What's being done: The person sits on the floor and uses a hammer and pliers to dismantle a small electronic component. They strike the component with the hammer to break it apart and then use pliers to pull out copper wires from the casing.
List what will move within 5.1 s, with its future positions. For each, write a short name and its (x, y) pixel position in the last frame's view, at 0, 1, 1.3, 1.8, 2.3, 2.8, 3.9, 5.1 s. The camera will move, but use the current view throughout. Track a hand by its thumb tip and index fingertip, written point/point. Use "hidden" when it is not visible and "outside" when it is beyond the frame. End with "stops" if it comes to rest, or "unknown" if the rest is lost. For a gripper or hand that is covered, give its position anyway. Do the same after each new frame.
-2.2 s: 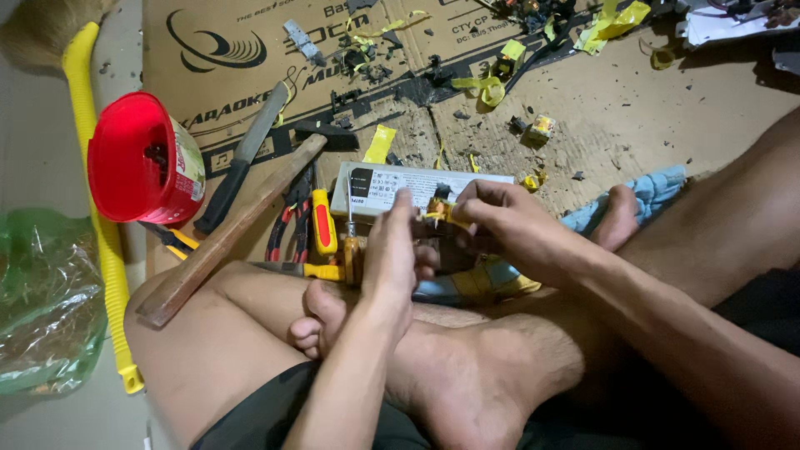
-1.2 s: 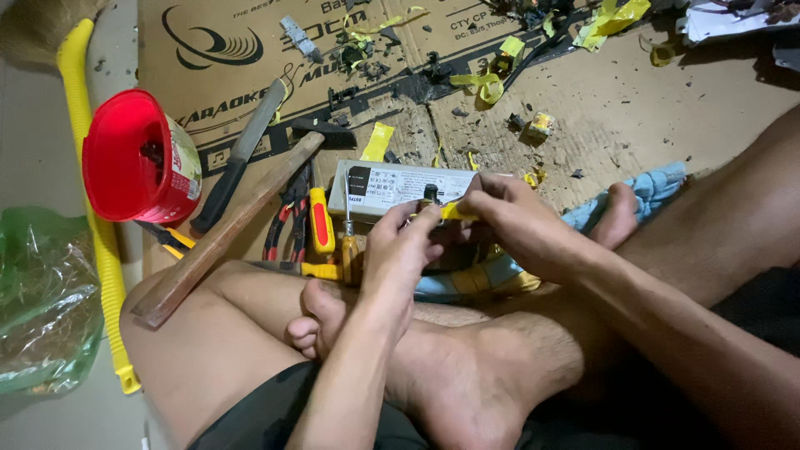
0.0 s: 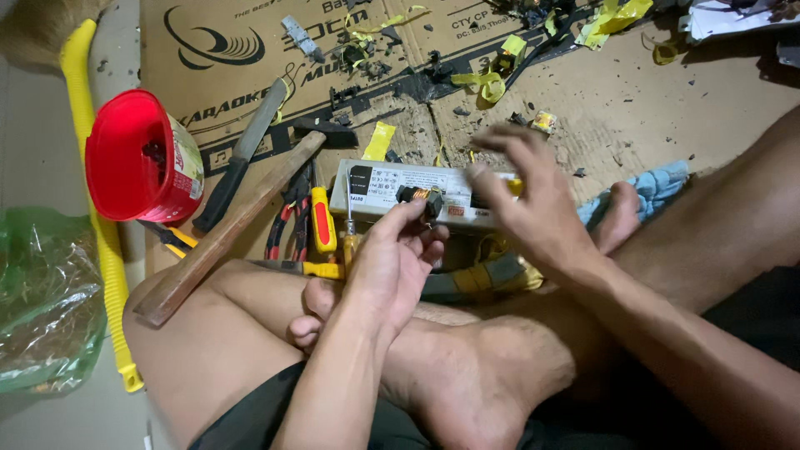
small black transformer bobbin with copper winding: (420, 200) (465, 188) (461, 201) (464, 204) (463, 199) (475, 185) (472, 204) (480, 189)
copper wire: hidden (445, 220) (401, 185) (422, 190) (442, 196) (450, 213) hidden (417, 191)
left hand: (423, 203)/(428, 207) (430, 240)/(444, 242) (350, 186)/(355, 188) (416, 166)/(397, 178) (434, 186)/(422, 197) (442, 219)/(419, 223) (459, 188)/(460, 184) (378, 201)/(388, 211)
right hand: (465, 162)/(471, 136) (477, 177)/(470, 180) (475, 187)/(451, 195) (476, 187)/(461, 191) (474, 183)/(470, 195) (486, 160)/(471, 176) (474, 181)/(466, 196) (494, 168)/(476, 183)

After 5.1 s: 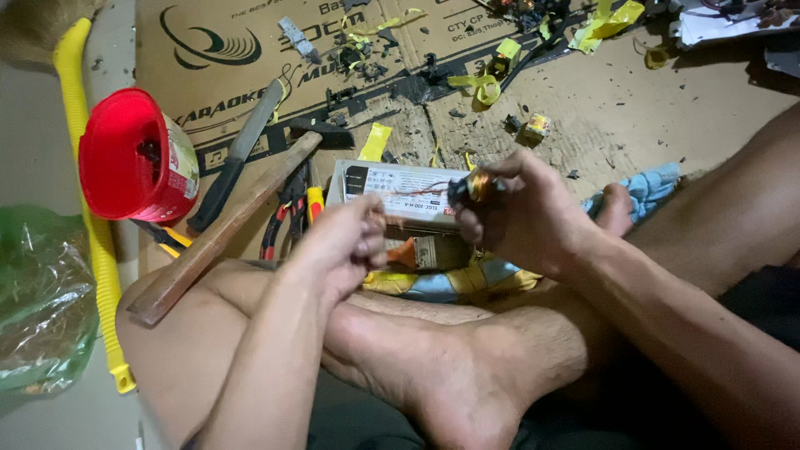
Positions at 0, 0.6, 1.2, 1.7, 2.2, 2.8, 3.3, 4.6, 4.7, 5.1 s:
small black transformer bobbin with copper winding: (475, 189) (465, 193) (461, 196) (463, 207) (459, 216) (457, 203) (449, 222) (478, 197) (479, 204) (470, 190)
copper wire: (412, 191) (425, 189) (439, 186) (418, 228) (421, 213) (425, 197) (410, 192) (489, 243) (485, 255) (518, 290)
left hand: (373, 200)/(384, 211) (453, 220)/(427, 115) (427, 184)/(407, 183) (428, 219)/(445, 196) (416, 174)/(424, 201) (468, 211)/(454, 190) (443, 232)/(430, 212) (479, 187)/(466, 170) (475, 185)/(473, 173) (489, 206)/(468, 187)
right hand: (488, 169)/(471, 183) (484, 173)/(485, 192) (474, 178)/(465, 199) (476, 182)/(473, 211) (452, 199)/(460, 222) (463, 200)/(460, 214) (464, 209)/(453, 208) (470, 155)/(443, 188) (478, 159)/(448, 189) (473, 172)/(460, 186)

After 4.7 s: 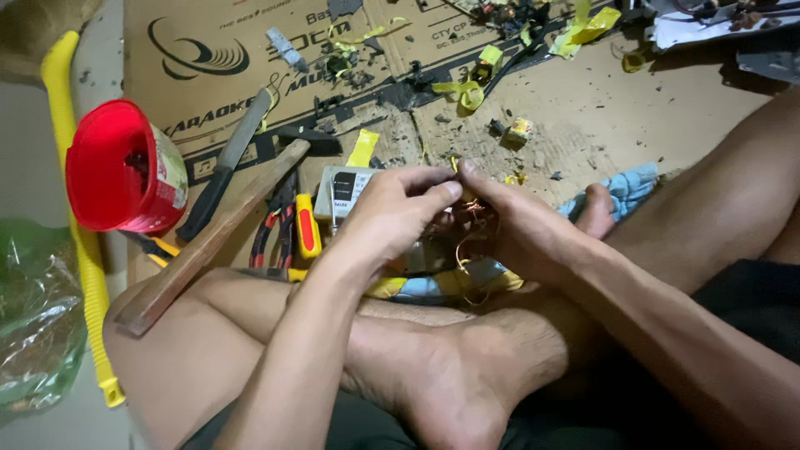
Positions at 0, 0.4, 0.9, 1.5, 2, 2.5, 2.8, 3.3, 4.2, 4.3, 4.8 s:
small black transformer bobbin with copper winding: (462, 206) (453, 192) (433, 209) (443, 217) (434, 207) (405, 196) (407, 193) (432, 214) (434, 216) (432, 220) (422, 244)
copper wire: (470, 256) (503, 289) (486, 248) (468, 203) (468, 246) (436, 207) (449, 195) (478, 203) (450, 224) stops
left hand: (456, 188)/(456, 177) (470, 207)/(451, 190) (436, 217)/(423, 206) (444, 221)/(437, 217) (423, 205)/(423, 194) (391, 196)/(396, 195) (394, 199)/(413, 193) (429, 207)/(448, 203) (444, 225)/(427, 216) (434, 226)/(428, 221) (432, 243)/(435, 236)
right hand: (459, 162)/(433, 192) (456, 175)/(444, 190) (444, 204)/(453, 195) (495, 168)/(490, 170) (461, 202)/(442, 205) (460, 196)/(461, 205) (479, 178)/(488, 185) (512, 170)/(522, 173) (451, 230)/(444, 203) (449, 239)/(441, 212) (458, 250)/(451, 258)

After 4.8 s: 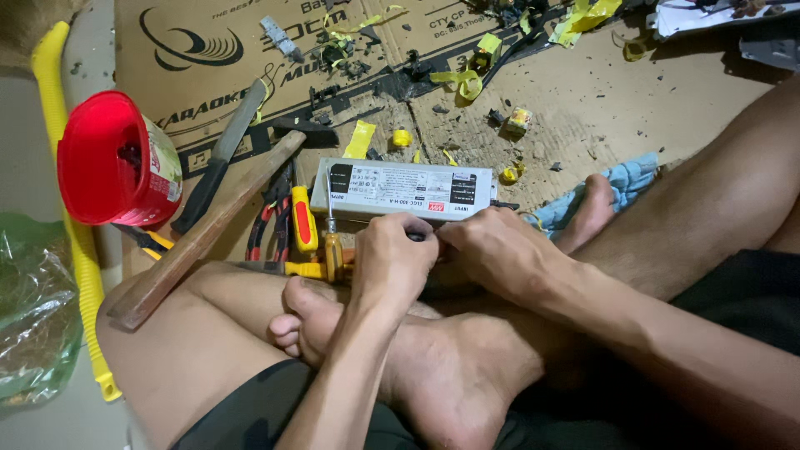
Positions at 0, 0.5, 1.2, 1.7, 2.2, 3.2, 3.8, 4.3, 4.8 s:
small black transformer bobbin with copper winding: (420, 236) (413, 218) (446, 215) (421, 205) (421, 201) (424, 199) (423, 203) (413, 205) (415, 198)
copper wire: (444, 215) (440, 215) (460, 231) (474, 242) (480, 205) (482, 261) (468, 273) (443, 220) (413, 156)
left hand: (430, 235)/(434, 228) (429, 215)/(429, 208) (436, 234)/(447, 219) (425, 220)/(414, 195) (423, 210)/(409, 198) (436, 210)/(423, 208) (429, 213)/(417, 212) (405, 211)/(397, 212) (405, 186)/(418, 193)
right hand: (457, 242)/(449, 250) (447, 203)/(451, 210) (458, 203)/(469, 184) (463, 248)/(460, 257) (465, 195)/(446, 207) (438, 204)/(438, 208) (430, 210)/(437, 225) (436, 199)/(439, 209) (440, 197)/(426, 222)

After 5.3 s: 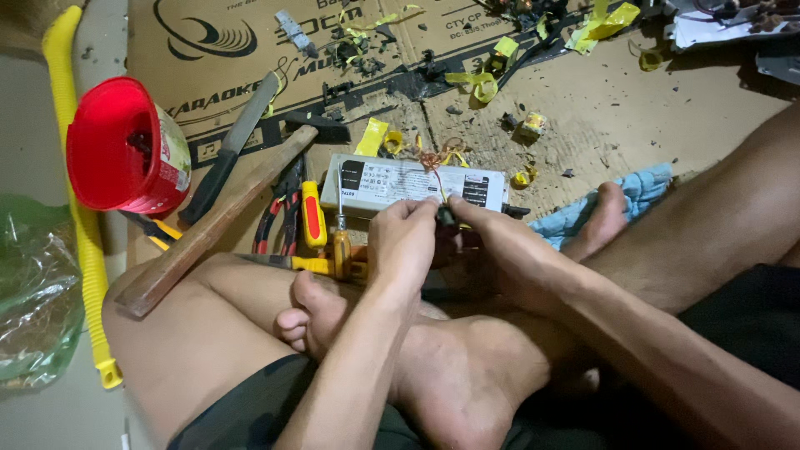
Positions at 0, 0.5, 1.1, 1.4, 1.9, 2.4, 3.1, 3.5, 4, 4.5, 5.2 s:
small black transformer bobbin with copper winding: (446, 219) (469, 218) (466, 204) (467, 201) (467, 199) (466, 192) (467, 205) (470, 210) (471, 205) (469, 181) (499, 173)
red and black pliers: (284, 205) (284, 205) (284, 196) (286, 192) (245, 158) (381, 213) (397, 221) (400, 220) (407, 222) (413, 217) (404, 193)
wooden-handled hammer: (224, 215) (224, 215) (224, 195) (227, 188) (261, 173) (250, 182) stops
yellow-handled knife: (294, 262) (294, 262) (294, 262) (290, 261) (185, 261) (234, 229) stops
copper wire: (434, 157) (434, 157) (434, 157) (434, 157) (434, 157) (434, 157) (434, 157) (434, 157) (434, 157) (440, 154) (428, 139)
left hand: (437, 202)/(440, 212) (302, 243)/(290, 232) (295, 247)/(258, 211) (292, 234)/(254, 210) (227, 198)/(214, 220) (343, 254)/(340, 224) (362, 243)/(359, 214) (361, 224)/(362, 198) (371, 234)/(370, 222) (431, 238)/(420, 262) (428, 232)/(407, 259)
right hand: (451, 197)/(443, 216) (463, 201)/(449, 215) (469, 192)/(450, 205) (473, 191)/(458, 203) (466, 183)/(458, 196) (466, 184)/(458, 199) (468, 189)/(455, 210) (469, 194)/(467, 213) (465, 186)/(458, 210) (479, 182)/(472, 188) (514, 172)/(492, 174)

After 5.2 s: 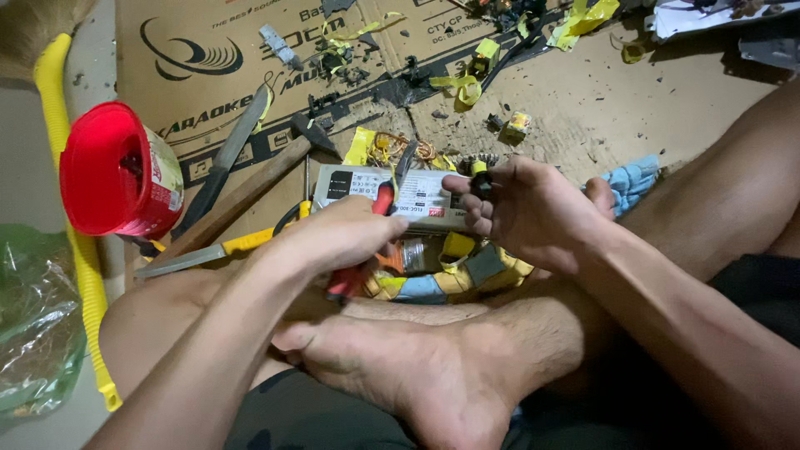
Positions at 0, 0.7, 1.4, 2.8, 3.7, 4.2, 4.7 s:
small black transformer bobbin with copper winding: (480, 179) (475, 172) (481, 192) hidden (431, 221) hidden hidden
red and black pliers: (382, 206) (383, 231) (361, 220) stops
left hand: (412, 242)/(395, 269) (374, 256)/(362, 233) (394, 198)/(392, 143) (389, 163)/(358, 159) (423, 208)/(429, 229) (424, 208)/(440, 212) (436, 216)/(440, 218)
right hand: (494, 177)/(474, 180) (484, 166)/(469, 178) (488, 189)/(470, 174) (426, 182)/(448, 176) (435, 221)/(438, 214) (444, 206)/(443, 194) (444, 207)/(438, 204)

